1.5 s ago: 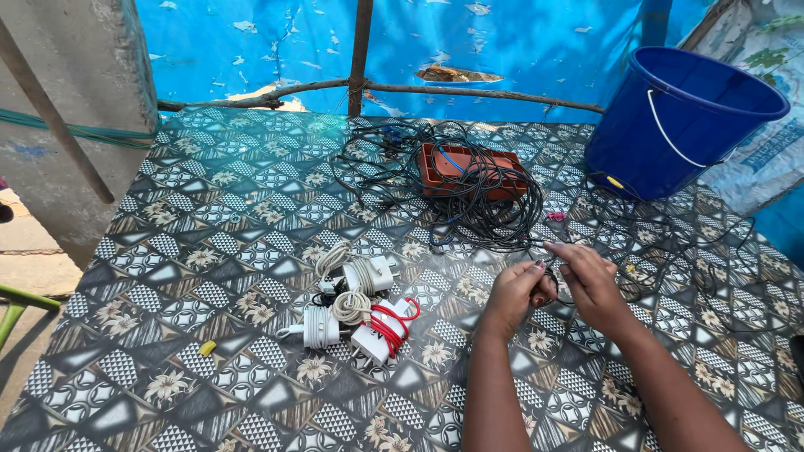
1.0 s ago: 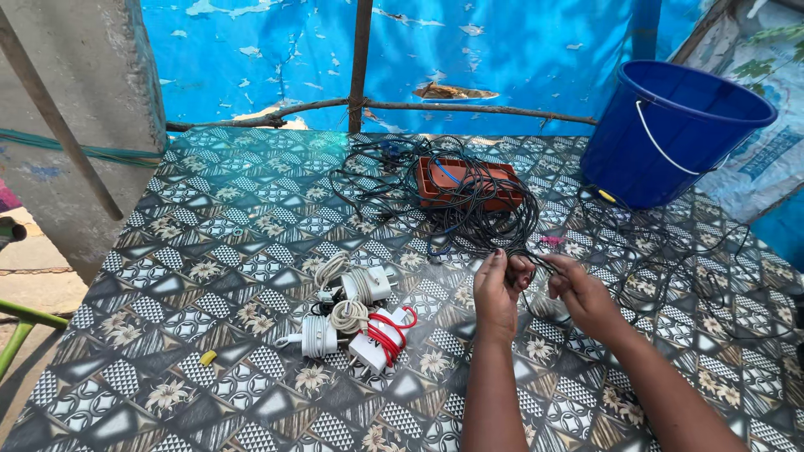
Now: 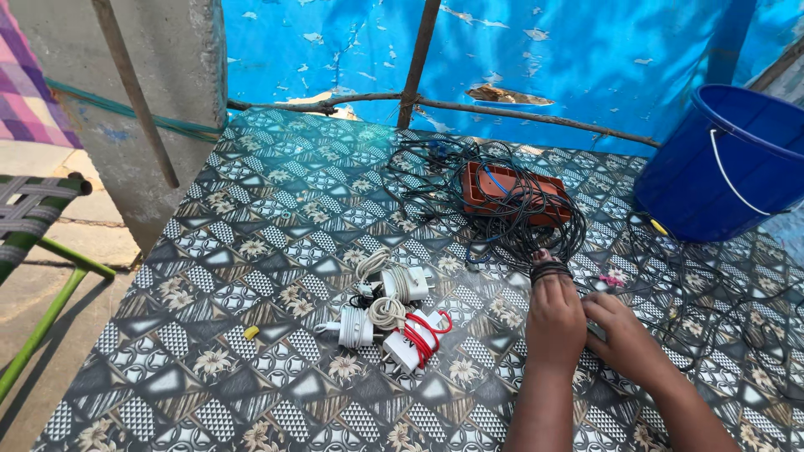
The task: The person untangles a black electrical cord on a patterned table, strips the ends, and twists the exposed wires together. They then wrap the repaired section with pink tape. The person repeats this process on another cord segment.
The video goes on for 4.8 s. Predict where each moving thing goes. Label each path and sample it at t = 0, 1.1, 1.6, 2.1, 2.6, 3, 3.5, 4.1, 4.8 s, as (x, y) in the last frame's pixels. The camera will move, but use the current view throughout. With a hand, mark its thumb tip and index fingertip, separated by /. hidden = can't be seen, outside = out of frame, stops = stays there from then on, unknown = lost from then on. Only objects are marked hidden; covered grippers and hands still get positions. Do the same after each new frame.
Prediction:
thin black cord with pink tie: (559, 276) (581, 294) (595, 296) (594, 296) (594, 300) (596, 299) (582, 298) (580, 294) (581, 301)
left hand: (568, 290)/(558, 271) (575, 311)/(567, 295) (583, 305)/(575, 283) (587, 314)/(578, 312) (592, 314)/(583, 320) (584, 298)/(574, 315) (550, 276)/(548, 302) (529, 274)/(540, 304) (528, 273)/(540, 303)
right hand: (581, 338)/(577, 312) (600, 308)/(601, 304) (608, 302)/(608, 298) (605, 303)/(604, 299) (602, 305)/(603, 298) (601, 301)/(609, 283) (599, 308)/(606, 291) (591, 311)/(612, 305) (615, 313)/(603, 302)

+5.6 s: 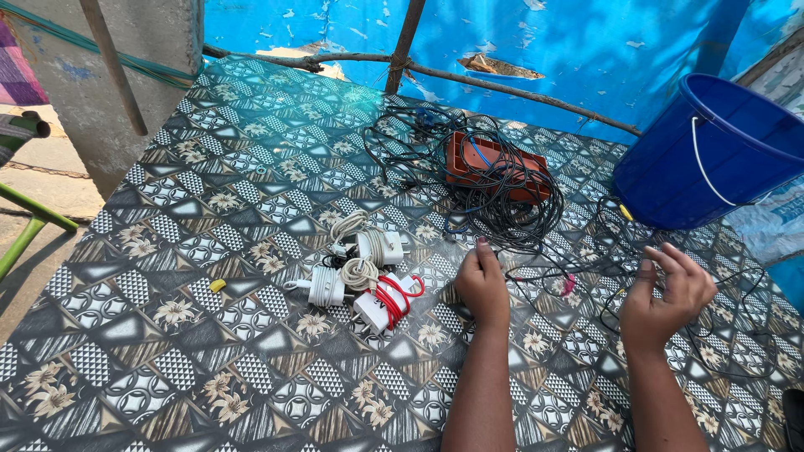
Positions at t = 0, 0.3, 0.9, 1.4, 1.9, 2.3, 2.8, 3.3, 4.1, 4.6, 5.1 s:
thin black cord with pink tie: (565, 269) (560, 262) (565, 264) (590, 256) (597, 254) (564, 253) (557, 262) (567, 260) (559, 264) (564, 263) (569, 261)
left hand: (483, 242)/(498, 266) (467, 241)/(487, 262) (492, 238)/(508, 262) (551, 260)/(523, 280) (568, 260)/(548, 288) (500, 237)/(517, 260) (483, 232)/(499, 258) (471, 235)/(491, 245) (482, 236)/(498, 251) (467, 237)/(488, 247) (493, 238)/(503, 256)
right hand: (652, 264)/(649, 260) (620, 258)/(624, 259) (585, 273)/(585, 266) (641, 259)/(641, 251) (632, 264)/(655, 253) (569, 280)/(565, 254) (533, 314)/(529, 296) (584, 291)/(585, 270) (539, 307)/(543, 260) (569, 293)/(592, 278) (566, 287)/(565, 269)

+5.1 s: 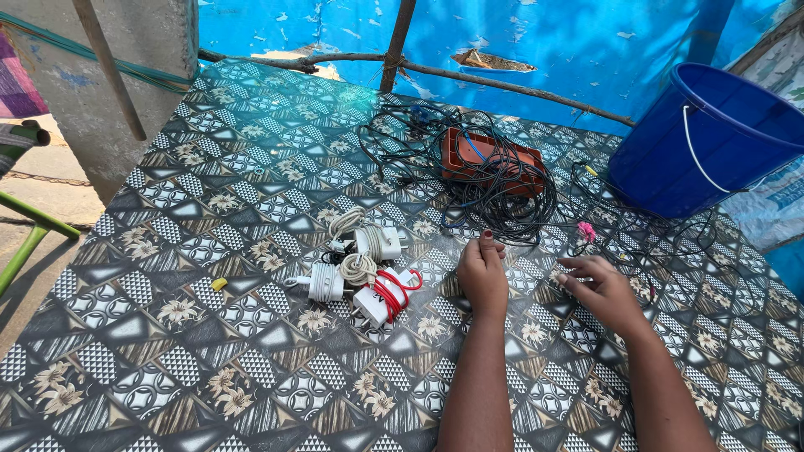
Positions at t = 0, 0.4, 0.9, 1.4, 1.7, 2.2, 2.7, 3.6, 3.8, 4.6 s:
thin black cord with pink tie: (563, 254) (566, 254) (565, 255) (580, 255) (581, 252) (563, 264) (561, 273) (575, 278) (570, 277) (548, 261)
left hand: (488, 233)/(498, 250) (488, 232)/(497, 250) (503, 237)/(500, 260) (534, 260)/(537, 279) (543, 266)/(534, 284) (547, 261)/(538, 278) (556, 262)/(545, 293) (575, 269)/(567, 295) (565, 262)/(564, 290) (514, 233)/(526, 258)
right hand: (561, 279)/(560, 262) (578, 268)/(591, 259) (579, 263)/(566, 256) (642, 251)/(621, 261) (637, 251)/(646, 252) (576, 271)/(556, 254) (561, 273)/(559, 262) (582, 264)/(582, 257) (579, 261)/(573, 257) (573, 259)/(578, 254)

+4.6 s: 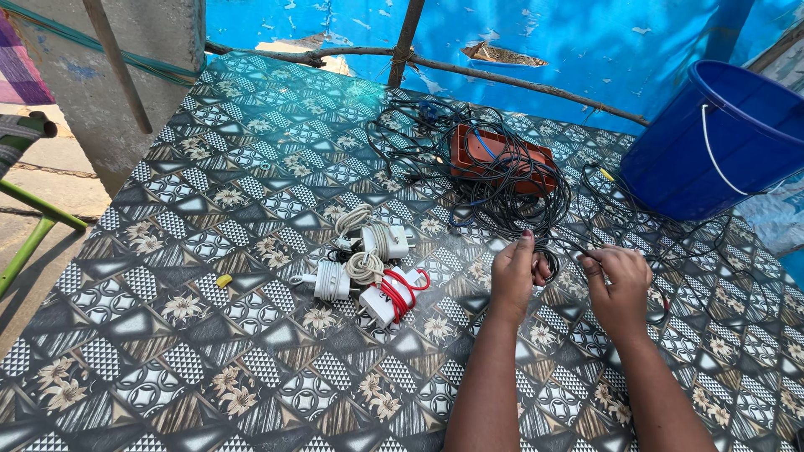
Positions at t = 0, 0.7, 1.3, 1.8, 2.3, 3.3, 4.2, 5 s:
thin black cord with pink tie: (560, 261) (550, 263) (550, 264) (565, 271) (573, 281) (564, 261) (546, 251) (566, 253)
left hand: (526, 232)/(538, 257) (538, 237)/(547, 231) (547, 274)/(540, 261) (554, 280)/(552, 275) (562, 293)/(551, 293) (550, 255)/(552, 275) (505, 244)/(503, 253) (526, 249)/(519, 257)
right hand: (586, 260)/(591, 254) (554, 296)/(549, 273) (558, 287)/(554, 280) (570, 279)/(571, 273) (591, 273)/(576, 261) (563, 285)/(580, 239) (559, 286)/(567, 274) (611, 265)/(602, 258)

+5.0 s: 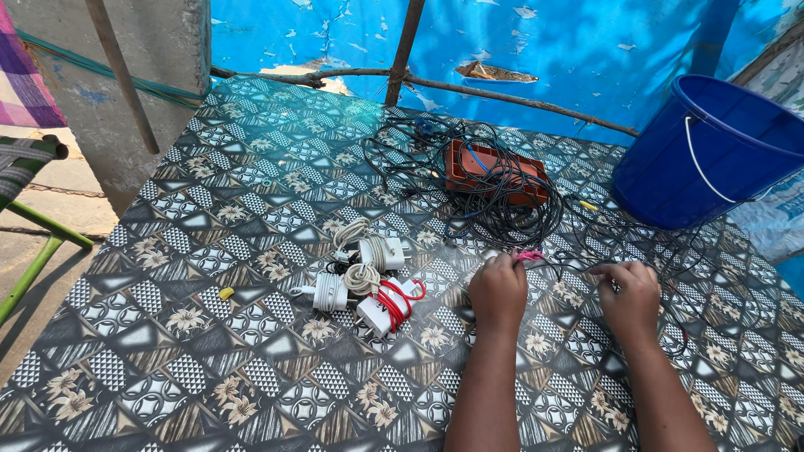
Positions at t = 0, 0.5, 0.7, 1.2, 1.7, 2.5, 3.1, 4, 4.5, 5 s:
thin black cord with pink tie: (557, 264) (554, 267) (558, 267) (568, 280) (553, 271) (535, 272) (521, 266) (541, 263) (547, 270) (554, 277)
left hand: (518, 261)/(511, 268) (525, 262)/(516, 268) (526, 261)/(516, 273) (571, 305)/(536, 307) (546, 265)/(541, 285) (517, 247)/(530, 269) (506, 249)/(523, 243) (545, 279)/(541, 275) (546, 286)/(539, 282) (563, 292)/(539, 285)
right hand: (602, 275)/(592, 268) (567, 289)/(560, 291) (582, 277)/(579, 273) (592, 273)/(590, 267) (571, 285)/(569, 276) (548, 296)/(541, 277) (536, 308)/(537, 295) (551, 313)/(546, 295) (553, 297)/(556, 279) (561, 295)/(560, 270)

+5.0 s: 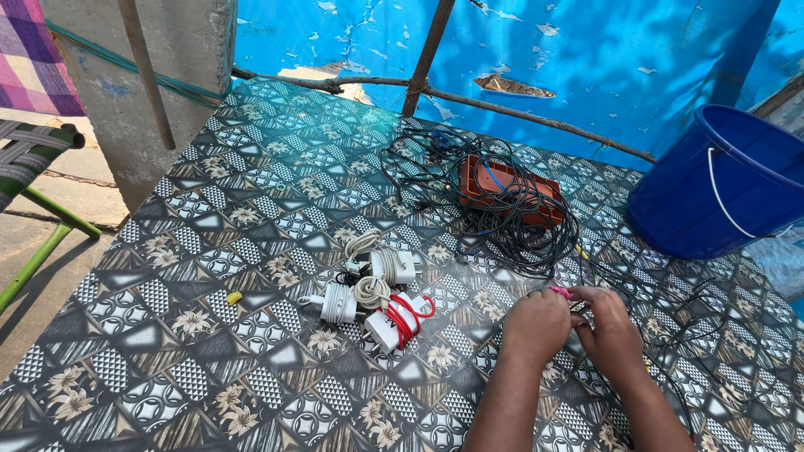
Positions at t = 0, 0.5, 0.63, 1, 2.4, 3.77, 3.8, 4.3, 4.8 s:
thin black cord with pink tie: (568, 299) (572, 303) (571, 303) (574, 309) (569, 300) (581, 307) (581, 307) (581, 310) (583, 304)
left hand: (577, 315)/(552, 306) (576, 313)/(550, 313) (582, 323)/(551, 316) (583, 343)/(553, 316) (578, 310)/(551, 307) (584, 318)/(561, 319) (585, 318)/(561, 319) (579, 318)/(565, 316) (561, 314)/(560, 312)
right hand: (575, 318)/(576, 292) (570, 317)/(570, 295) (566, 318)/(568, 295) (570, 317)/(570, 297) (600, 299)/(616, 281) (605, 287)/(653, 268) (604, 286)/(654, 267) (612, 277)/(664, 259) (619, 265)/(672, 252)

